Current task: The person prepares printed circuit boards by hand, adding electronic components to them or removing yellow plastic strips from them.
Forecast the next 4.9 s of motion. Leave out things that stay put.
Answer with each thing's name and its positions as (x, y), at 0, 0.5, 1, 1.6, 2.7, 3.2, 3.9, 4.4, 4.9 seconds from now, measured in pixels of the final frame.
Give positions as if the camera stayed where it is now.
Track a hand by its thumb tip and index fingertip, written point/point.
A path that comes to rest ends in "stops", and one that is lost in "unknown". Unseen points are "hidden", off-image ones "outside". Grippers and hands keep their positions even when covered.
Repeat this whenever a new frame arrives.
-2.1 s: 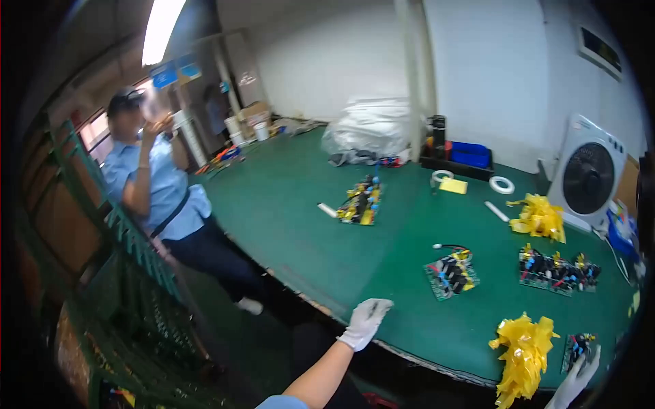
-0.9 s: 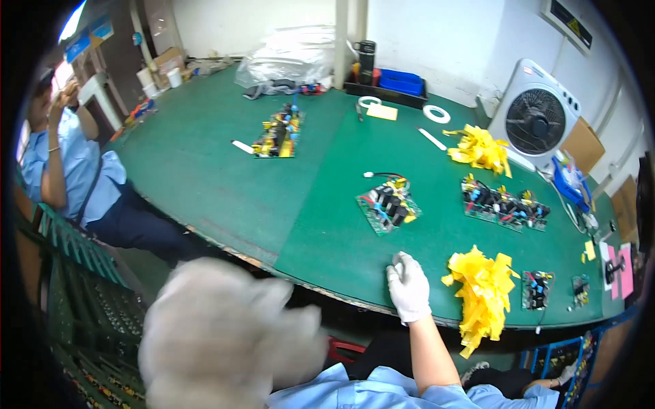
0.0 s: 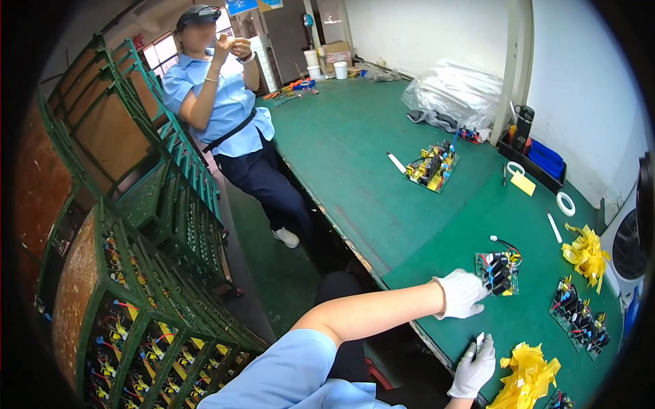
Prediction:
small green circuit board with black capacitors: (497, 273) (499, 273) (476, 293) (442, 320) (442, 320) (441, 319) (444, 320) stops
small metal blade with white wrapped handle: (479, 342) (481, 344) (481, 349) (445, 345) (445, 342) (454, 332) hidden hidden hidden
yellow plastic strip: hidden hidden hidden (449, 320) (452, 319) (452, 318) (452, 312) (454, 310) (476, 325)
left hand: (478, 308)/(474, 295) (510, 296)/(504, 279) (482, 321)/(470, 303) (467, 297)/(469, 291) (471, 295)/(471, 290) (471, 293)/(471, 289) (473, 286)/(476, 284) (474, 279)/(480, 276) (475, 280)/(481, 276)
right hand: (477, 347)/(492, 336) (477, 348)/(491, 339) (475, 350)/(490, 345) (441, 351)/(447, 351) (442, 348)/(446, 350) (448, 349)/(458, 333) (452, 334)/(457, 320) (456, 332)/(457, 320) (478, 367)/(482, 348)

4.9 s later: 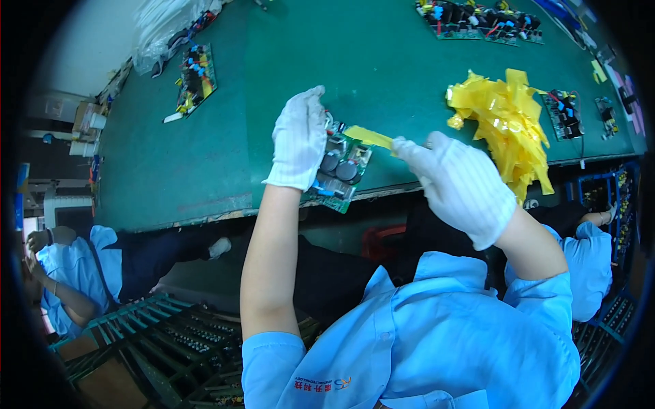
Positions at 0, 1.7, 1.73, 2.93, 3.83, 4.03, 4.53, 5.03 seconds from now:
small green circuit board with black capacitors: (339, 167) (334, 156) (335, 157) (346, 168) (327, 152) (324, 156) stops
small metal blade with white wrapped handle: hidden hidden hidden hidden (375, 130) (353, 144) (336, 150) (333, 149)
left hand: (314, 104)/(317, 93) (380, 161)/(354, 149) (376, 161)/(349, 150) (282, 132)/(319, 138) (279, 131)/(294, 130) (270, 135)/(294, 135) (270, 135)/(297, 131) (278, 130)/(300, 126)
right hand: (429, 168)/(407, 147) (505, 172)/(501, 153) (505, 172)/(501, 153) (398, 143)/(405, 116) (369, 132)/(378, 111) (359, 151)/(365, 131) (343, 156)/(345, 148) (342, 157)/(343, 148)

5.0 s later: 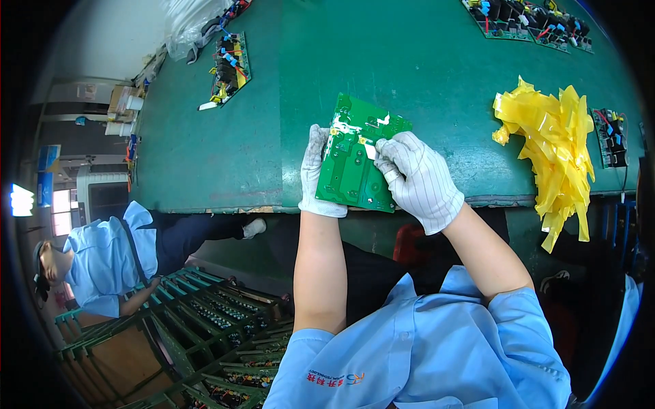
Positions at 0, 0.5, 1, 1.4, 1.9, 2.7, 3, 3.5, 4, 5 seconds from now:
small metal blade with white wrapped handle: (372, 152) (370, 139) (360, 124) (352, 139) (354, 137) (355, 136) (356, 139) (356, 135) (355, 136) hidden
left hand: (314, 126)/(339, 123) (314, 126)/(342, 125) (312, 124)/(342, 123) (313, 127)/(346, 120) (313, 124)/(348, 116) (312, 127)/(348, 119) (312, 125)/(348, 117) (316, 125)/(352, 119) (316, 125)/(351, 116) (322, 123)/(350, 122)
right hand: (380, 162)/(382, 153) (388, 160)/(370, 137) (376, 144)/(359, 121) (366, 142)/(353, 116) (365, 139)/(360, 119) (368, 138)/(348, 104) (370, 142)/(360, 119) (369, 138)/(363, 120) (367, 138)/(360, 117) (398, 142)/(374, 119)

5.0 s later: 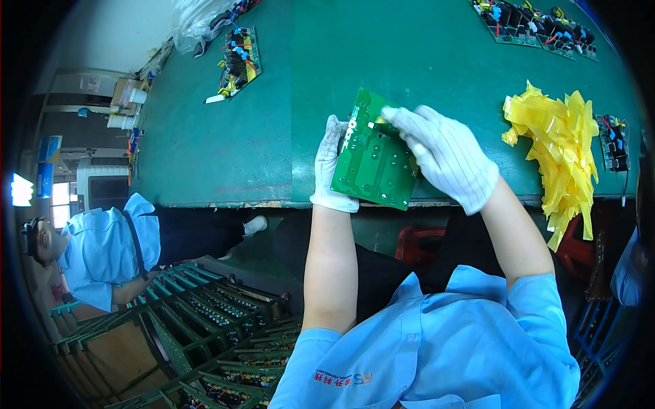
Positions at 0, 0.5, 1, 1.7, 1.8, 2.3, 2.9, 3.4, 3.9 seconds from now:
small green circuit board with black capacitors: (376, 152) (380, 150) (384, 146) (384, 143) (385, 139) (425, 126) (419, 119) (425, 113) (413, 126)
left hand: (334, 119)/(361, 119) (324, 119)/(351, 125) (324, 115)/(356, 119) (334, 120)/(359, 119) (336, 125)/(359, 119) (423, 102)/(407, 99) (147, 208)/(147, 175) (130, 283)/(124, 226) (139, 245)/(135, 188)
right hand: (411, 139)/(389, 115) (517, 157)/(511, 132) (455, 200)/(463, 161) (399, 200)/(409, 162) (404, 194)/(410, 157) (441, 155)/(455, 127) (455, 150)/(457, 124) (461, 131)/(464, 106) (434, 125)/(437, 98)

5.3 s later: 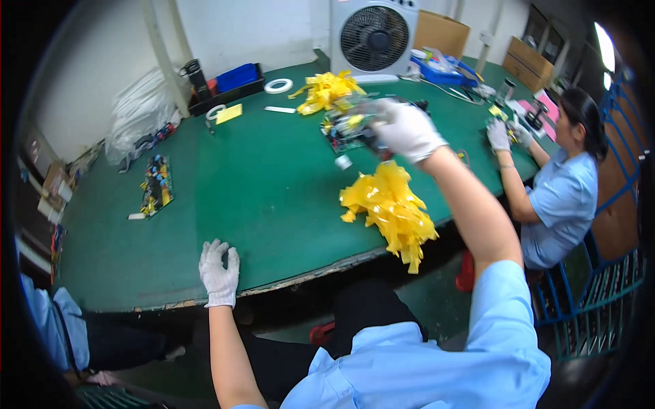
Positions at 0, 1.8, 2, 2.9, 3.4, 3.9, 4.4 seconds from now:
small green circuit board with black capacitors: (356, 127) hidden hidden (452, 130) stops
long circuit board with yellow strips: (157, 185) (157, 185) (157, 185) (158, 181) (161, 182) (189, 218) (239, 246)
left hand: (232, 250)/(223, 245) (248, 246)/(236, 243) (233, 254)/(224, 252) (158, 197)/(147, 192) (158, 184)/(152, 181) (183, 222)/(181, 219) (271, 262)/(256, 251)

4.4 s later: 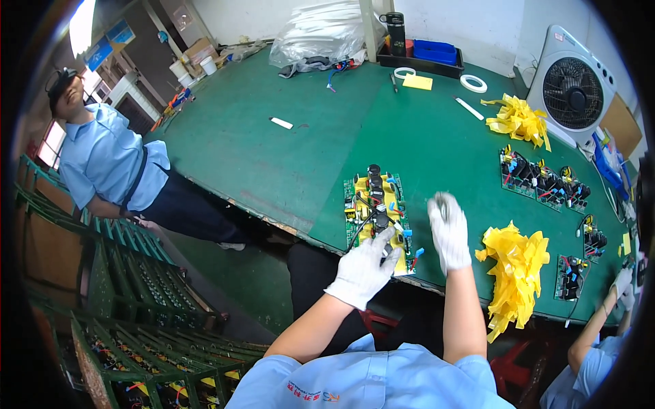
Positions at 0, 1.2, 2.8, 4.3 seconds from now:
small metal blade with white wrapped handle: hidden hidden (433, 234) (444, 248)
left hand: (394, 250)/(387, 231) (358, 263)/(372, 247) (347, 266)/(364, 260) (352, 220)/(340, 208)
right hand: (429, 203)/(437, 196) (412, 236)/(412, 223) (421, 231)/(426, 222) (432, 245)/(442, 233)

